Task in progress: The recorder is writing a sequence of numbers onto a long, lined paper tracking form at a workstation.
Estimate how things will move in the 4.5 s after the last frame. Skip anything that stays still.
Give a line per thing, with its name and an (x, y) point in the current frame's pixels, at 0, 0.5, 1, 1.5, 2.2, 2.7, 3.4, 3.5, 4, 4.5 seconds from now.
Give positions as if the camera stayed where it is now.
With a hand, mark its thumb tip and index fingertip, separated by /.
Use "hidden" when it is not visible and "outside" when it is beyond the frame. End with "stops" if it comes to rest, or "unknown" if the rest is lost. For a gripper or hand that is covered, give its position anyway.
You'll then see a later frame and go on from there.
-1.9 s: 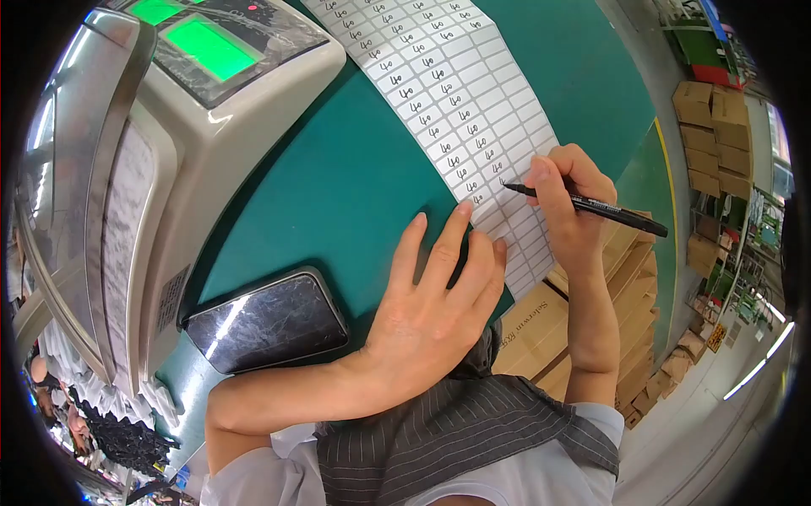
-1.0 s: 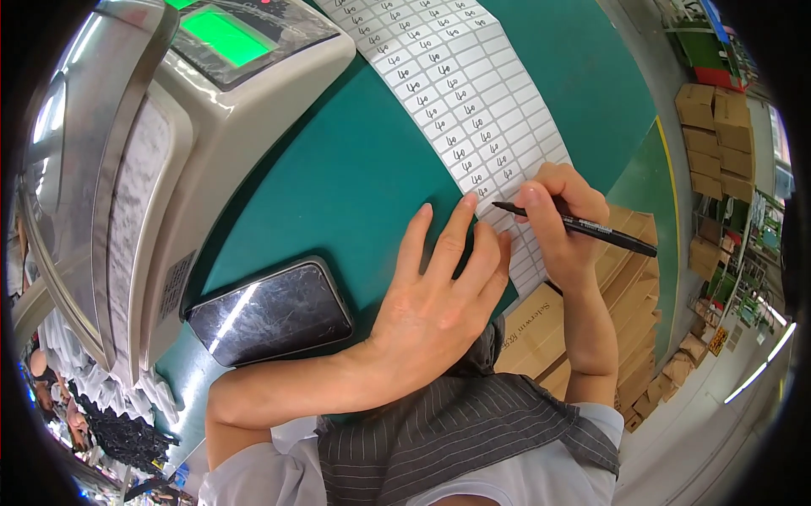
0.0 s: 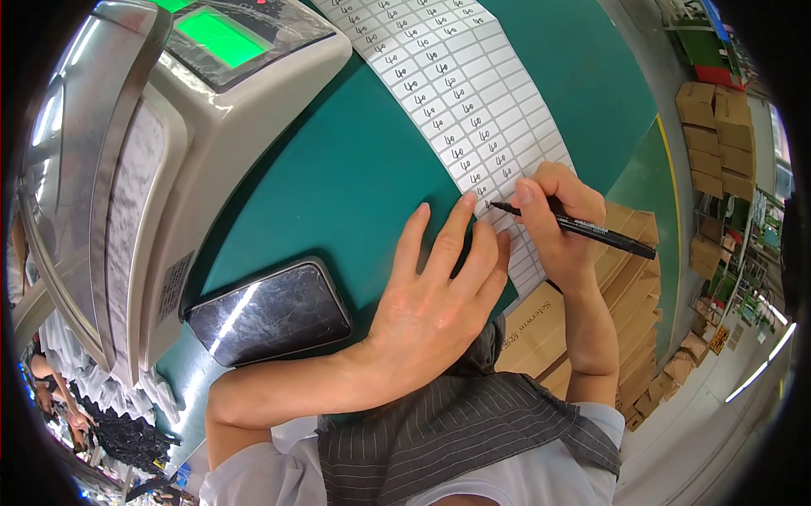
black marker pen: (574, 226) (591, 213) (587, 210) (595, 210) (586, 251) (569, 239) (575, 239) (575, 239) (598, 222) (595, 221)
right hand: (512, 181)/(527, 200) (540, 168)/(543, 187) (535, 161)/(543, 183) (544, 161)/(550, 185) (542, 202)/(547, 217) (512, 195)/(523, 210) (521, 192)/(530, 211) (522, 190)/(532, 209) (550, 173)/(553, 193) (547, 171)/(551, 193)

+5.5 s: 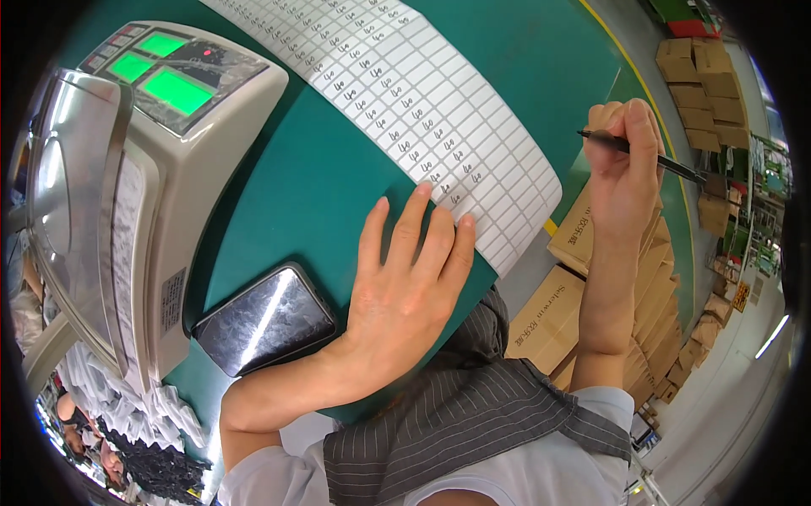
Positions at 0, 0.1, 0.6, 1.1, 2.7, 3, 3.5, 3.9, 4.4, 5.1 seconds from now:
black marker pen: (642, 152) (640, 147) (543, 72) (515, 63) (514, 70) (513, 71) (528, 59) (531, 61) (531, 59) (526, 81)
left hand: (439, 273)/(464, 223) (446, 279)/(471, 229) (446, 267)/(470, 219) (355, 142)/(389, 92) unknown
right hand: (637, 103)/(616, 126) (631, 96)/(610, 120) (475, 33)/(477, 69) (440, 33)/(450, 62) (434, 48)/(459, 74) (437, 47)/(457, 73) (458, 30)/(469, 57) (458, 32)/(471, 59) (463, 29)/(475, 58) (449, 54)/(466, 79)

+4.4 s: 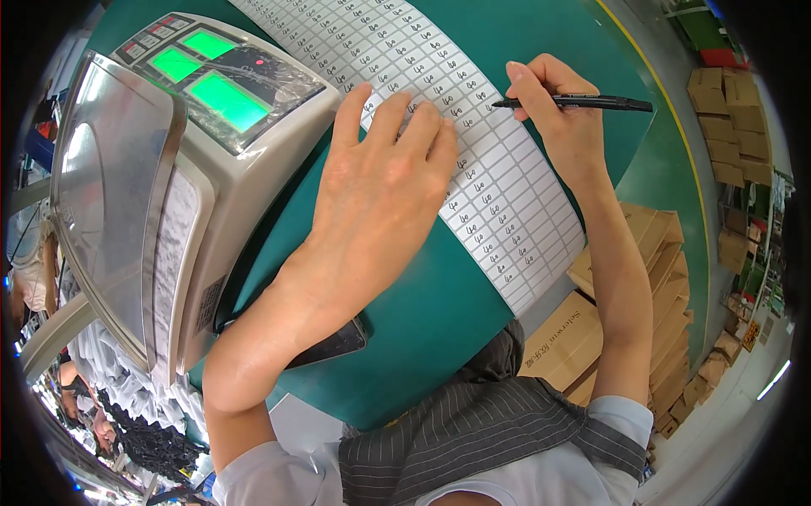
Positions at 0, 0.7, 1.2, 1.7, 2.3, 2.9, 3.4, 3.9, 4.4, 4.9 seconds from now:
black marker pen: (574, 101) (567, 124) (561, 127) (565, 122) (585, 114) (578, 117) (583, 113) (595, 135) (567, 140) (568, 140)
right hand: (511, 65)/(520, 94) (496, 90)/(510, 115) (488, 96)/(503, 120) (495, 89)/(510, 116) (526, 78)/(531, 104) (513, 83)/(523, 109) (522, 76)/(529, 104) (534, 87)/(537, 113) (497, 107)/(510, 131) (499, 106)/(514, 130)

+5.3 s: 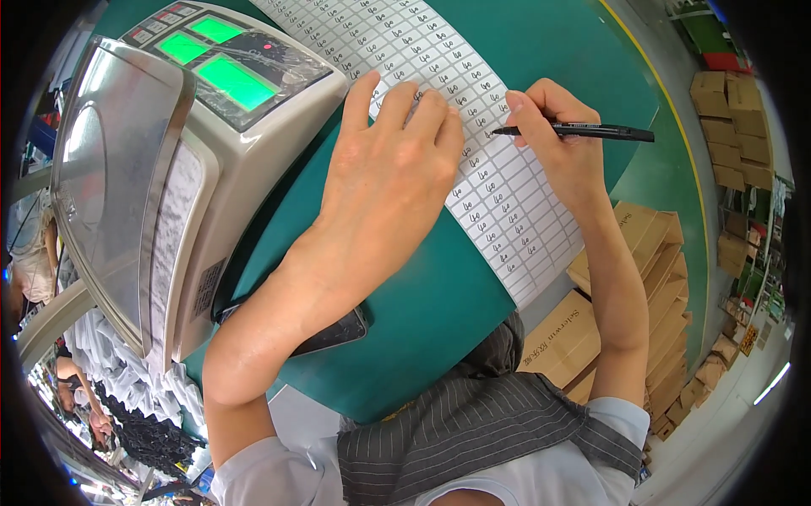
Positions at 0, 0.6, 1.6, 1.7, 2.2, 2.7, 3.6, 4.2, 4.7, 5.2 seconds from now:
black marker pen: (574, 130) (587, 123) (590, 121) (589, 121) (574, 146) (590, 149) (571, 143) (581, 137) (590, 132) (587, 133)
left hand: (410, 149)/(444, 115) (411, 147)/(446, 112) (410, 147)/(445, 112) (411, 147)/(446, 112) (411, 147)/(446, 112) (419, 152)/(465, 122) (408, 164)/(470, 135) (410, 165)/(469, 136) unknown
right hand: (506, 95)/(520, 121) (529, 85)/(534, 110) (530, 83)/(538, 109) (532, 82)/(539, 109) (511, 109)/(519, 132) (538, 105)/(538, 133) (507, 108)/(520, 130) unknown

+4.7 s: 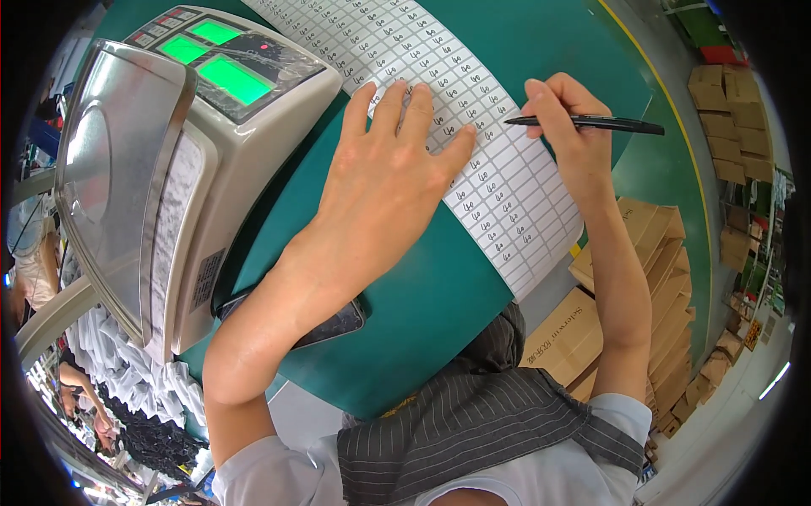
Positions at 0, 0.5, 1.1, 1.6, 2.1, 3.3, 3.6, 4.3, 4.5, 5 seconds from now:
black marker pen: (585, 121) (582, 122) (589, 120) (589, 146) (573, 147) (594, 136) (588, 134) (595, 132) (593, 133) (585, 155)
right hand: (525, 85)/(532, 114) (526, 87)/(532, 111) (534, 82)/(540, 110) (532, 104)/(538, 132) (512, 112)/(523, 135) (540, 99)/(544, 122) (533, 99)/(539, 121) (540, 95)/(545, 122) (540, 94)/(544, 122) (522, 122)/(534, 144)

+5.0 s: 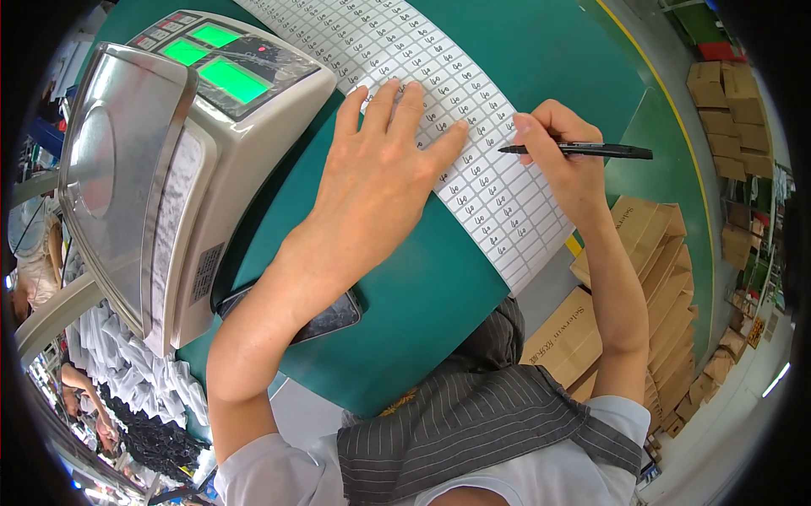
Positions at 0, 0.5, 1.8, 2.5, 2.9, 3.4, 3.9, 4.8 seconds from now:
black marker pen: (577, 148) (577, 148) (583, 139) (591, 137) (594, 157) (579, 162) (579, 163) (610, 141)
right hand: (513, 117)/(525, 139) (513, 117)/(527, 140) (530, 104)/(539, 130) (538, 100)/(544, 128) (541, 113)/(544, 139) (521, 126)/(530, 150) (521, 126)/(532, 151) (571, 97)/(563, 128)

